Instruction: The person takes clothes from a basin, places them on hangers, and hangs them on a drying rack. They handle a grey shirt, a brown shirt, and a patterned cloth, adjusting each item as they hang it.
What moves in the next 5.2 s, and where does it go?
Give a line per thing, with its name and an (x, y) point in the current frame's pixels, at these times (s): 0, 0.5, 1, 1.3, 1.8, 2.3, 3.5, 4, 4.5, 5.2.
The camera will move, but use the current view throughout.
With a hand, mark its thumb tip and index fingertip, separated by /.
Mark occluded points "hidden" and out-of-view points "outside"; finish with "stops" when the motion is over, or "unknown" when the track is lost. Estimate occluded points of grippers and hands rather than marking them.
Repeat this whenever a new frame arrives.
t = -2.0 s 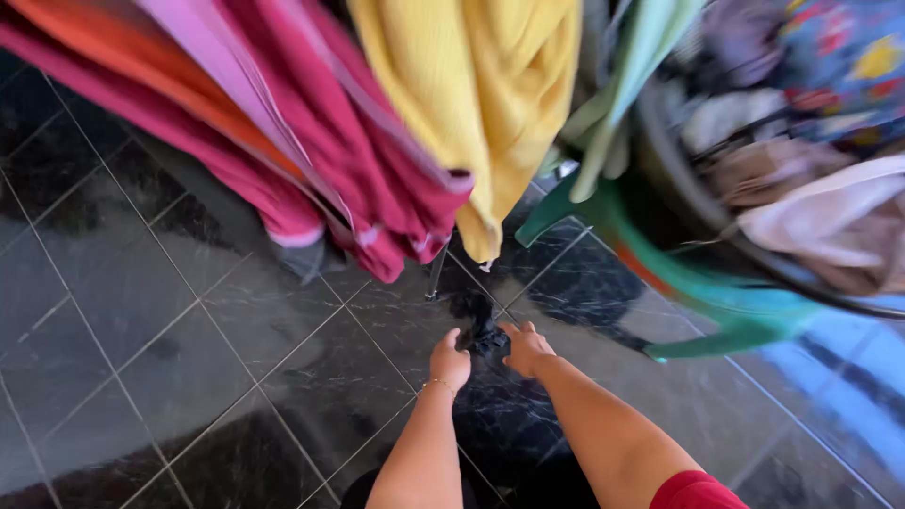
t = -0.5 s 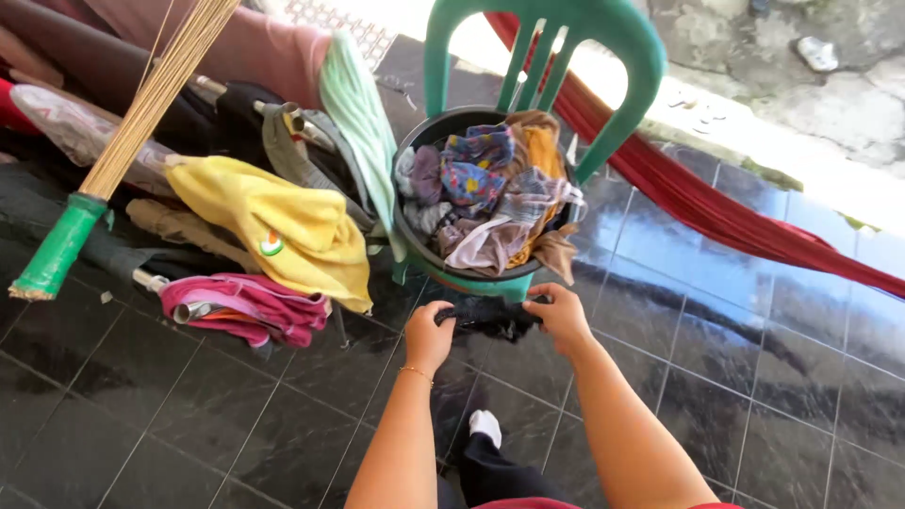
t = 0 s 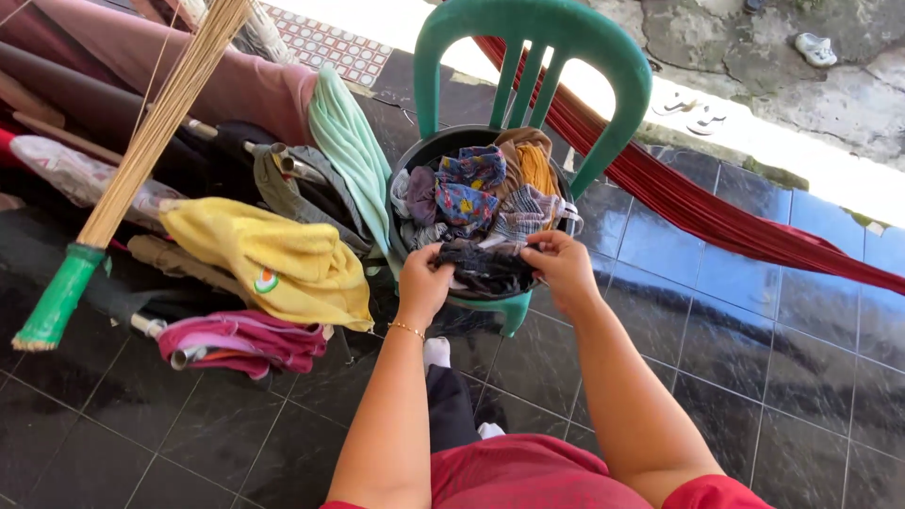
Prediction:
small black cloth: (485, 266) (501, 211) (506, 211) (499, 219) stops
grey lettered shorts: (421, 235) (421, 235) (441, 238) (445, 186) (473, 157) (531, 124) hidden (611, 170) (487, 270) outside
left hand: (456, 263)/(453, 253) (441, 268)/(432, 247) (436, 250)/(439, 240) (448, 191)/(459, 179) (462, 102)/(467, 102) (468, 147)/(449, 119) (451, 244)/(450, 237) (523, 190)/(517, 160) (415, 292)/(412, 258) outside
right hand: (520, 253)/(528, 240) (482, 255)/(488, 208) (495, 278)/(479, 224) (488, 260)/(486, 209) (471, 201)/(473, 174) (596, 40)/(584, 22) unknown

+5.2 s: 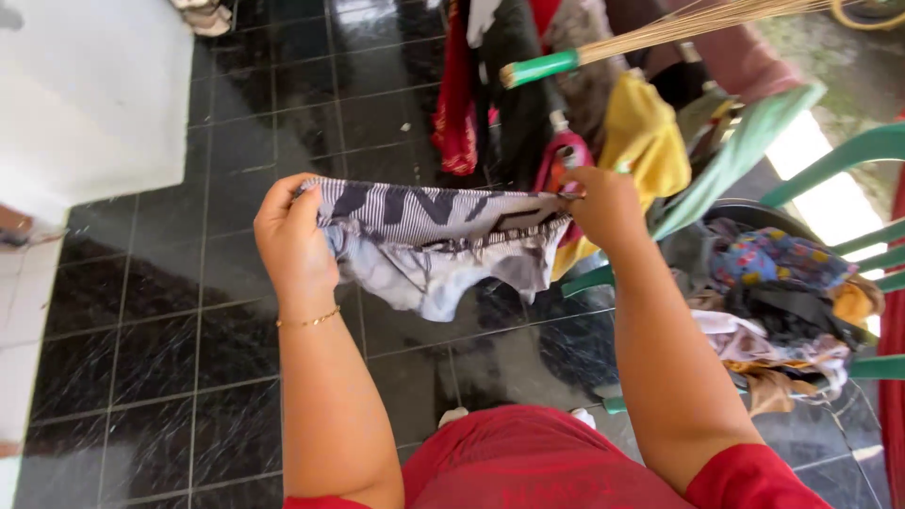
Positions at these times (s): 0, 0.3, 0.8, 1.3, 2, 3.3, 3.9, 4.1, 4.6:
grey lettered shorts: (438, 243) (381, 270) (337, 226) (293, 23) (330, 11) outside outside outside outside
left hand: (320, 194)/(321, 178) (298, 237)/(301, 227) (194, 211)/(203, 201) (246, 133)/(260, 138) outside outside outside outside outside
right hand: (569, 205)/(560, 187) (474, 246)/(475, 247) (424, 142)/(410, 143) (401, 76)/(398, 84) outside outside outside outside outside

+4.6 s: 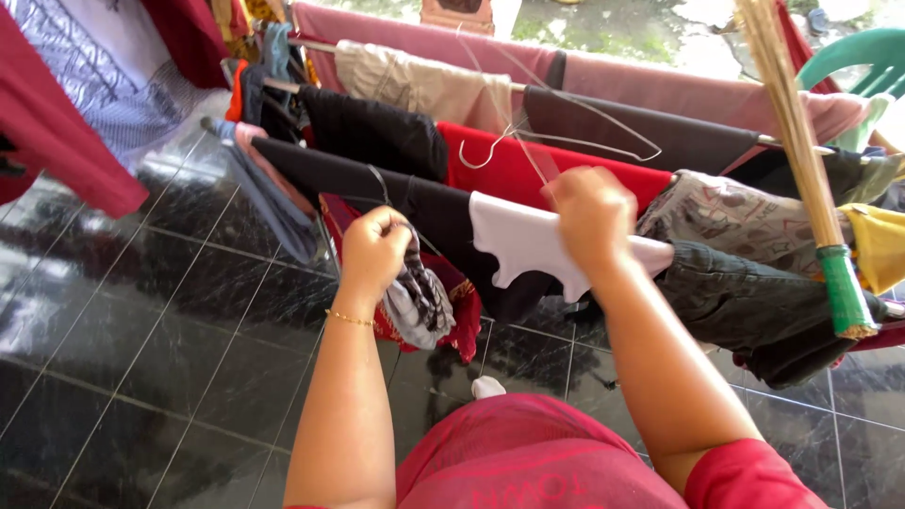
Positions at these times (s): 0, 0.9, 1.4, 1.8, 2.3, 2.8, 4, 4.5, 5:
grey lettered shorts: (417, 297) (285, 353) (216, 434) (214, 433) (128, 398) outside outside outside outside
wire hanger: (549, 177) (403, 253) (194, 359) (27, 469) outside outside outside outside hidden
left hand: (406, 236)/(417, 234) (218, 242)/(227, 244) outside (10, 486)/(14, 476) outside outside outside outside outside
right hand: (560, 187)/(555, 193) (450, 197)/(427, 200) (205, 346)/(215, 342) (68, 443)/(81, 433) outside outside outside outside unknown

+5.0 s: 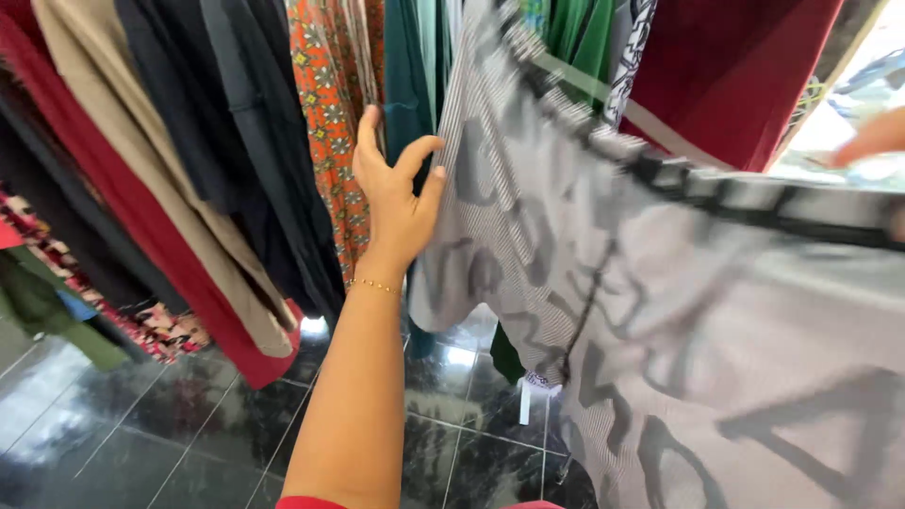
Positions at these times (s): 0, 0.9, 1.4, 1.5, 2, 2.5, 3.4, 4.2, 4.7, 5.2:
grey lettered shorts: (542, 273) (418, 107) (470, 104) (470, 104) hidden hidden hidden hidden hidden hidden
left hand: (433, 166)/(433, 143) (412, 193)/(391, 144) (479, 255)/(456, 224) (537, 298)/(524, 266) outside outside outside outside outside outside

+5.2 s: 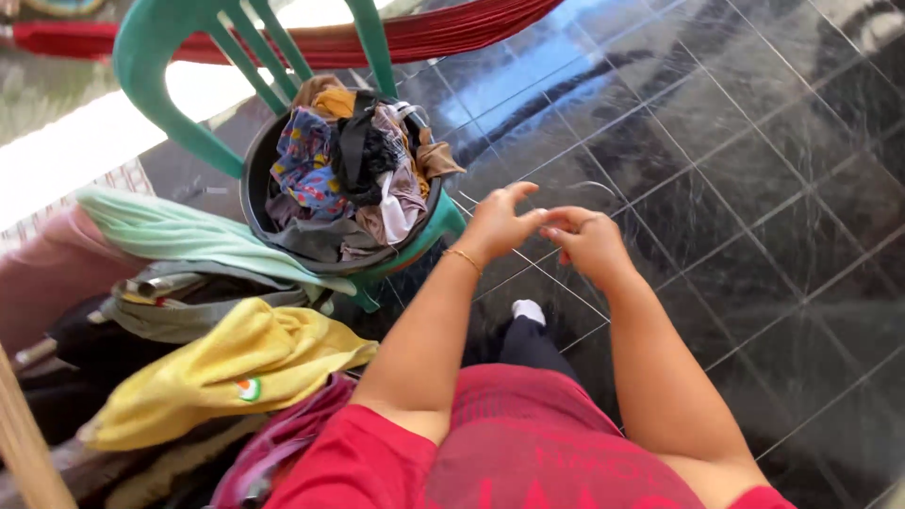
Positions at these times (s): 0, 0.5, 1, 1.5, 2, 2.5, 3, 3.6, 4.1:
small black cloth: (362, 148) (362, 148) (362, 148) (357, 144) (363, 151) (346, 197) (339, 230) hidden hidden
wire hanger: (544, 247) (493, 122) (431, 91) (413, 53) (409, 56) (389, 47) (372, 103) (385, 83) (381, 49)
blue patterned cloth: (307, 163) (307, 163) (307, 163) (295, 163) (297, 185) (293, 216) (299, 249) hidden hidden
tan cloth: (317, 92) (317, 92) (317, 92) (317, 92) (296, 128) (299, 167) (291, 201) (282, 197) (281, 214)
orange cloth: (335, 103) (335, 103) (335, 103) (335, 103) (316, 151) (384, 163) (374, 175) (368, 163) (367, 180)
pale lilac bra: hidden hidden hidden (305, 50) (305, 50) (305, 50) (320, 102) (318, 126) (332, 150)
left hand: (546, 215)/(537, 190) (436, 182)/(409, 176) (365, 154)/(328, 145) (367, 151)/(302, 143) (397, 152)/(328, 143) (361, 188)/(324, 197) (355, 215)/(321, 235) (327, 191)/(297, 223) (344, 203)/(326, 212)
right hand: (552, 237)/(546, 222) (492, 109)/(485, 104) (423, 71)/(425, 76) (372, 88)/(372, 91) (394, 101)/(388, 104) (385, 49)/(382, 52) (383, 115)/(379, 116) (387, 120)/(380, 126) (372, 61)/(368, 66)

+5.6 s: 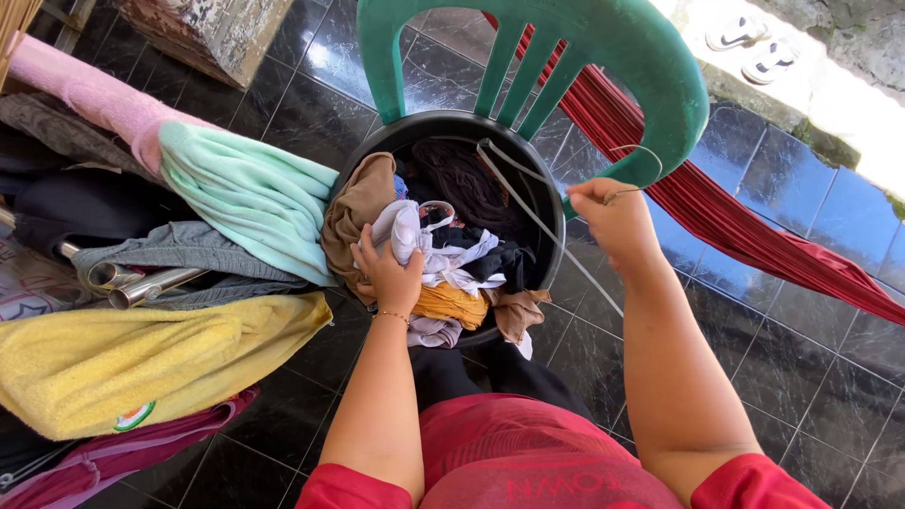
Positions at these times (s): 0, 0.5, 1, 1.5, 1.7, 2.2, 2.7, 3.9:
wire hanger: (554, 212) (477, 218) (479, 189) (571, 127) (621, 206) outside outside outside
dark brown garment: (460, 177) (460, 177) (466, 169) (603, 277) (726, 449) hidden outside outside
pale lilac bra: (424, 240) (417, 241) (415, 240) (425, 219) (447, 221) stops
left hand: (417, 251)/(402, 242) (418, 252)/(404, 242) (415, 248)/(401, 236) (482, 257)/(434, 217) (546, 288)/(489, 228) (669, 390)/(612, 339) (446, 385)/(447, 375) outside
right hand: (567, 208)/(560, 201) (475, 215)/(473, 209) (489, 167)/(495, 187) (674, 106)/(629, 173) (804, 173)/(690, 220) unknown

